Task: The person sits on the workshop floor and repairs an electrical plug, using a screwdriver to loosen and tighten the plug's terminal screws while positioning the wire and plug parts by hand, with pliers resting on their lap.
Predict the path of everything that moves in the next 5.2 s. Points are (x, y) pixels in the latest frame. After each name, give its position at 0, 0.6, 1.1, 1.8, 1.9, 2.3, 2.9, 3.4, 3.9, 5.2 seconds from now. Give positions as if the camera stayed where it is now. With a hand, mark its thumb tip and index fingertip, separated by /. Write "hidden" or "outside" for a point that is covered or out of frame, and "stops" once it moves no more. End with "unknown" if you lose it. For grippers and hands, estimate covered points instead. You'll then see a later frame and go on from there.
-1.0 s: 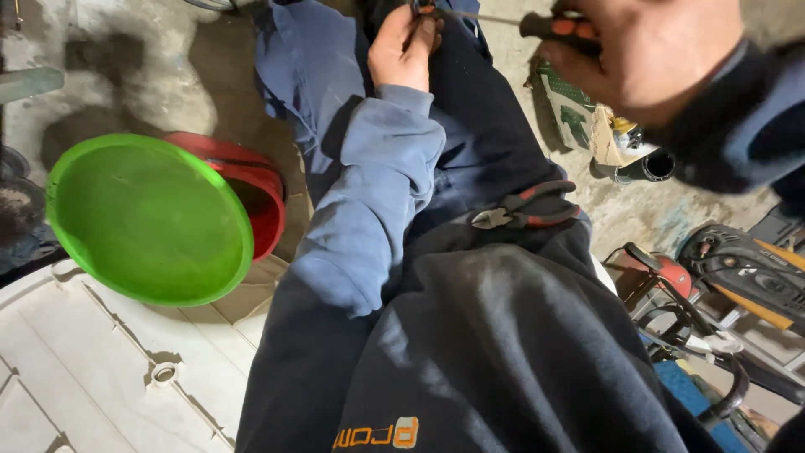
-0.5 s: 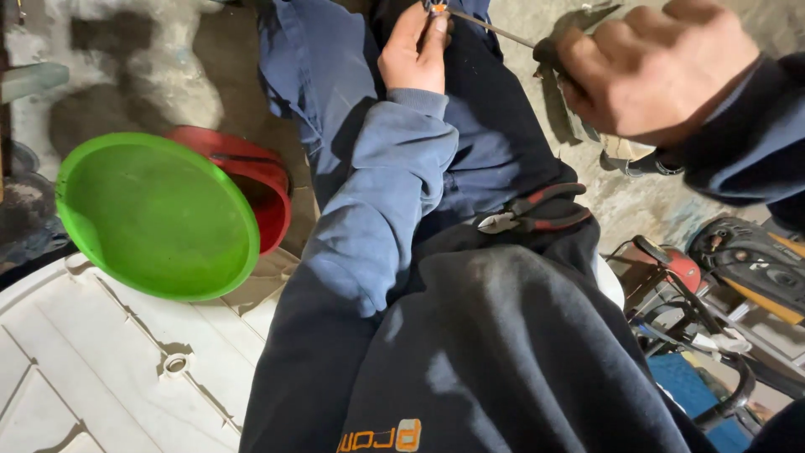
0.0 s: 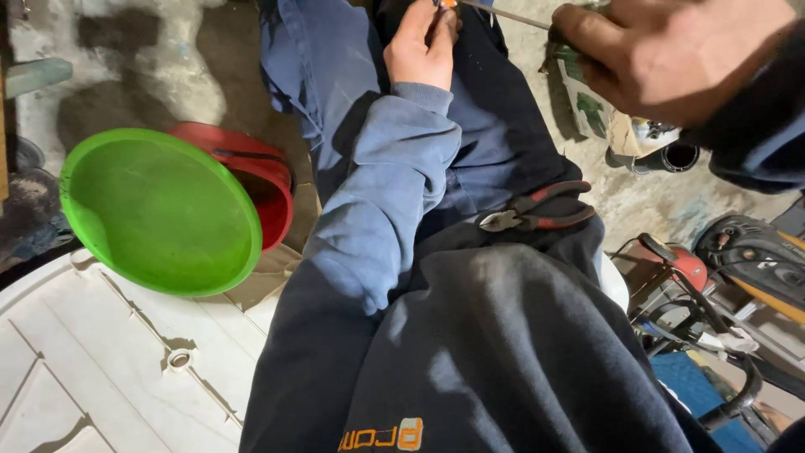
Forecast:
black and orange screwdriver: (550, 28) (596, 117) (612, 162) (698, 177) (715, 196) (729, 218) (734, 196) (741, 191) (722, 157) (693, 158)
electrical plug with purple wire: (445, 5) (481, 24) (484, 76) (555, 121) (570, 99) (582, 108) (579, 128) (580, 130) (564, 133) (561, 125)
left hand: (451, 14)/(445, 1) (454, 10)/outside (478, 22)/(501, 55) (574, 83)/(576, 108) (594, 96)/(591, 115) (624, 70)/(611, 98) (625, 85)/(605, 113) (626, 89)/(601, 120) (611, 96)/(588, 123) (592, 76)/(581, 115)
right hand: (573, 67)/(569, 10) (613, 151)/(612, 122) (631, 185)/(638, 152) (733, 206)/(736, 171) (749, 226)/(748, 189) (750, 258)/(757, 219) (764, 225)/(754, 186) (767, 220)/(761, 178) (762, 185)/(742, 146) (726, 169)/(708, 139)

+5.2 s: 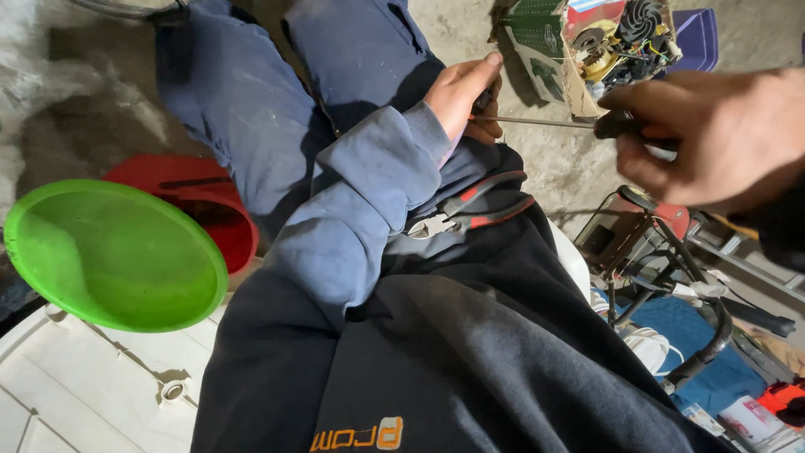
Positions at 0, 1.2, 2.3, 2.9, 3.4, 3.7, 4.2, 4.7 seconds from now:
black and orange screwdriver: (597, 127) (593, 149) (590, 147) (596, 140) (589, 146) (587, 146) (602, 146) (594, 143)
left hand: (493, 54)/(496, 94) (505, 76)/(499, 112) (501, 76)/(494, 112) (493, 66)/(490, 103) stops
right hand: (629, 135)/(608, 104) (657, 155)/(609, 151) (603, 160)/(607, 134) (633, 175)/(598, 147) (644, 153)/(613, 126) (605, 163)/(608, 143) (662, 154)/(617, 143) (614, 170)/(613, 141)

